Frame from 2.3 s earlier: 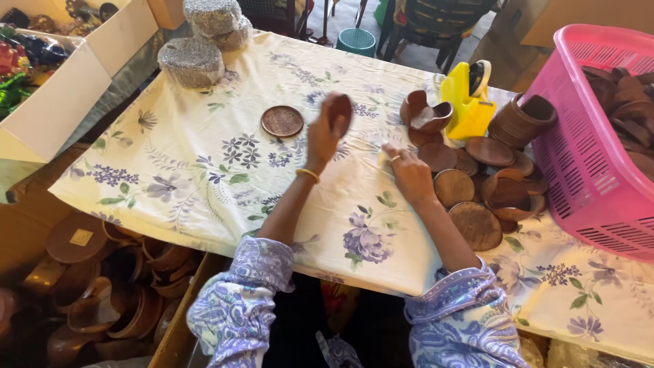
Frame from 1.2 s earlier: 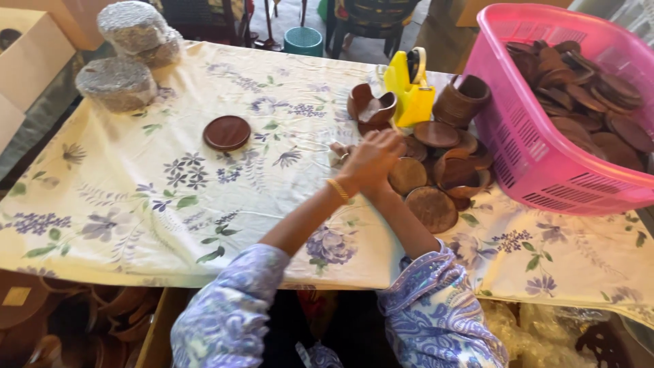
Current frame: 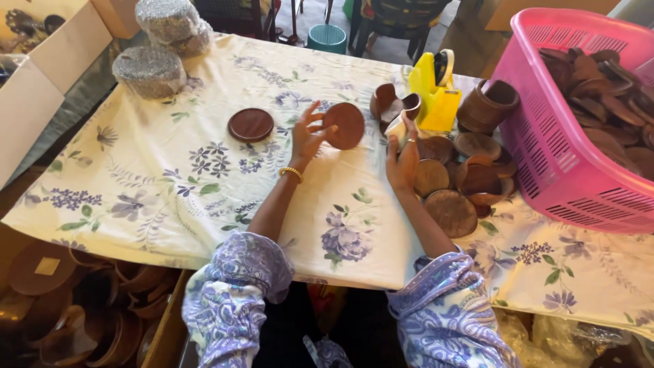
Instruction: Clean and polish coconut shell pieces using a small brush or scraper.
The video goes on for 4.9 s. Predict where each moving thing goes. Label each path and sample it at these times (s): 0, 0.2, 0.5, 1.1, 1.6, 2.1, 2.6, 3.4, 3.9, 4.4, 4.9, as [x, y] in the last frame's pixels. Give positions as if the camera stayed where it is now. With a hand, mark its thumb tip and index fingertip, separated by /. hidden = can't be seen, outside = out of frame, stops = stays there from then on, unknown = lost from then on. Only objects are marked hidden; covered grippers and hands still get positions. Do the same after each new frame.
brown wooden coaster: [343, 126] [368, 142] [356, 163] [352, 151] [360, 148] [355, 155] [364, 146] [367, 146] [358, 148] [362, 148] [368, 147]
small cream polishing cloth: [396, 131] [392, 127] [360, 137] [370, 138] [381, 138] [366, 139] [384, 136] [379, 131] [374, 131] [361, 130] [381, 147]
left hand: [333, 126]/[321, 102] [361, 148]/[364, 123] [354, 161]/[352, 156] [361, 157]/[361, 147] [361, 155]/[363, 141] [361, 165]/[365, 145] [366, 157]/[366, 139] [375, 161]/[372, 138] [363, 154]/[364, 140] [354, 162]/[352, 158] [372, 160]/[368, 140]
right hand: [393, 136]/[405, 117] [381, 139]/[394, 111] [349, 170]/[339, 148] [359, 154]/[362, 128] [378, 145]/[380, 128] [365, 157]/[353, 140] [383, 143]/[391, 127] [377, 151]/[387, 123] [367, 155]/[372, 121] [353, 166]/[341, 143] [381, 146]/[382, 132]

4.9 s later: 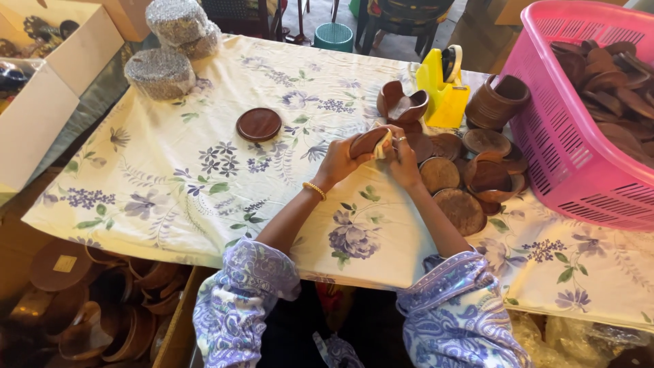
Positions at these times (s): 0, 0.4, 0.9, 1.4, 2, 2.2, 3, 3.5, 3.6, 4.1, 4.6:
small cream polishing cloth: [383, 143] [365, 128] [388, 133] [385, 130] [370, 140] [371, 130] [388, 131] [365, 129] [370, 128] [392, 133] [382, 130]
left hand: [374, 156]/[370, 136] [365, 162]/[368, 160] [377, 164]/[367, 159] [378, 168]/[369, 156] [369, 160]/[365, 157] [360, 161]/[357, 159] [373, 159]/[367, 153] [358, 159]/[365, 153] [359, 161]/[361, 156] [370, 145]/[366, 134] [369, 160]/[363, 154]
right hand: [383, 141]/[384, 127] [366, 155]/[354, 141] [389, 143]/[392, 118] [386, 141]/[389, 117] [374, 158]/[359, 145] [372, 153]/[356, 135] [384, 143]/[395, 117] [364, 152]/[350, 133] [369, 150]/[357, 128] [389, 139]/[395, 123] [381, 143]/[381, 119]

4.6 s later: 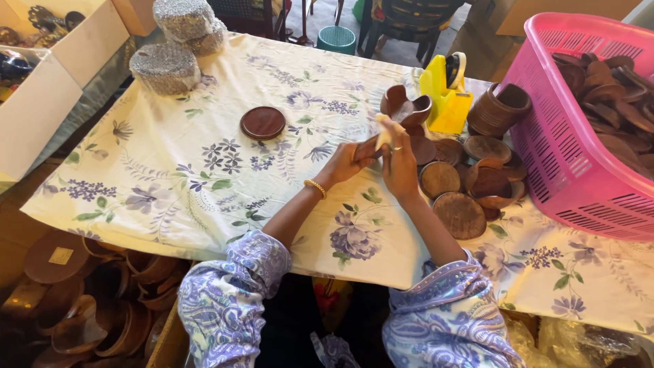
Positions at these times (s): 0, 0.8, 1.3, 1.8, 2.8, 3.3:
small cream polishing cloth: [386, 132] [380, 133] [396, 134] [384, 144] [389, 134] [367, 135]
right hand: [384, 144]/[385, 121] [383, 144]/[380, 123] [394, 139]/[398, 123] [385, 155]/[378, 134] [392, 143]/[397, 122] [373, 159]/[352, 143]

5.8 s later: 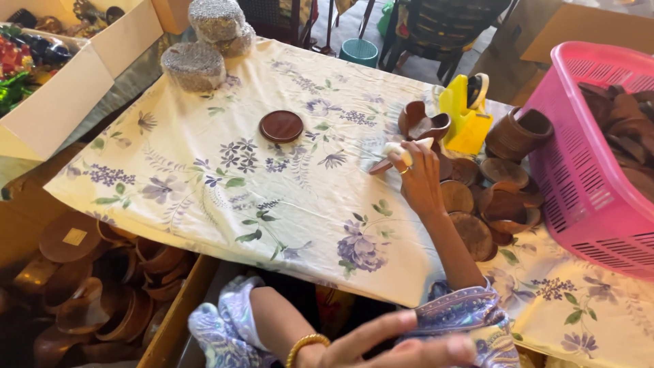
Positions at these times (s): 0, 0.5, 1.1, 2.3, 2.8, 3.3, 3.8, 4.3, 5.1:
brown wooden coaster: [385, 165] [404, 160] [401, 158] [384, 168] [390, 163] [395, 161] stops
small cream polishing cloth: [405, 151] [419, 147] [417, 146] [395, 139] [407, 138] [411, 149] [392, 147] [411, 147] [417, 152]
left hand: [461, 347]/[524, 354] [401, 174]/[401, 159] [399, 170]/[396, 161] [386, 173]/[381, 171] [395, 171]/[390, 167] [395, 171]/[391, 164] [384, 176]/[383, 172] [396, 175]/[391, 171] [397, 174]/[392, 168]
right hand: [405, 169]/[391, 154] [423, 166]/[417, 144] [414, 159]/[425, 137] [390, 168]/[377, 144] [409, 165]/[400, 137] [412, 159]/[410, 142] [390, 171]/[377, 152] [409, 162]/[413, 136] [412, 156]/[418, 138]

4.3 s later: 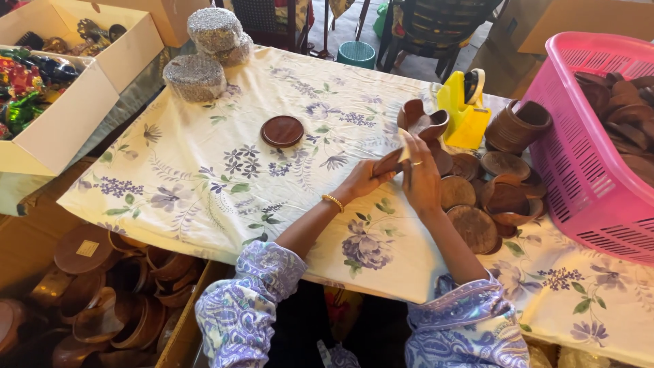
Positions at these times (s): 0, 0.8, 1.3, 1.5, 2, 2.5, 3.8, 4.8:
brown wooden coaster: [389, 162] [393, 158] [376, 170] [387, 164] [393, 161] stops
small cream polishing cloth: [406, 146] [412, 150] [385, 153] [399, 146] [380, 150] [421, 153] [407, 147] [411, 151]
left hand: [393, 174]/[388, 171] [394, 173]/[389, 168] [390, 177]/[385, 172] [394, 176]/[388, 172] [381, 172]/[388, 157] [403, 169]/[395, 163] [395, 178]/[384, 175] [397, 172]/[397, 160]
right hand: [405, 161]/[407, 135] [408, 155]/[412, 137] [386, 176]/[368, 159] [400, 160]/[399, 133] [379, 173]/[362, 156] [415, 152]/[417, 142] [406, 157]/[407, 137] [407, 162]/[417, 141]

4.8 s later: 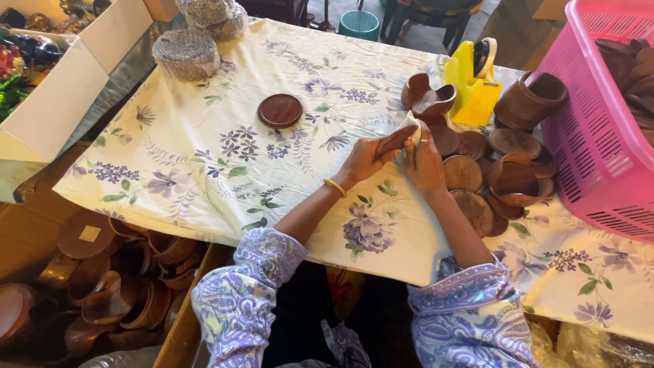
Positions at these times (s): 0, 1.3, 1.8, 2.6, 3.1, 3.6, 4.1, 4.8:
brown wooden coaster: [396, 140] hidden [401, 143] [401, 141] [392, 145] [388, 148] [371, 163] [463, 200]
small cream polishing cloth: [413, 129] [388, 118] [409, 134] [414, 129] [401, 119] [409, 133] [405, 139] [476, 171]
left hand: [398, 151]/[398, 138] [382, 157]/[379, 157] [401, 155]/[399, 138] [404, 157]/[391, 157] [398, 157]/[388, 156] [396, 155]/[388, 151] [371, 173]/[367, 166] [459, 214]/[467, 196]
right hand: [408, 140]/[419, 117] [387, 152]/[373, 124] [419, 134]/[412, 126] [415, 139]/[420, 117] [402, 138]/[399, 115] [405, 142]/[404, 126] [382, 162]/[391, 135] [482, 197]/[490, 167]

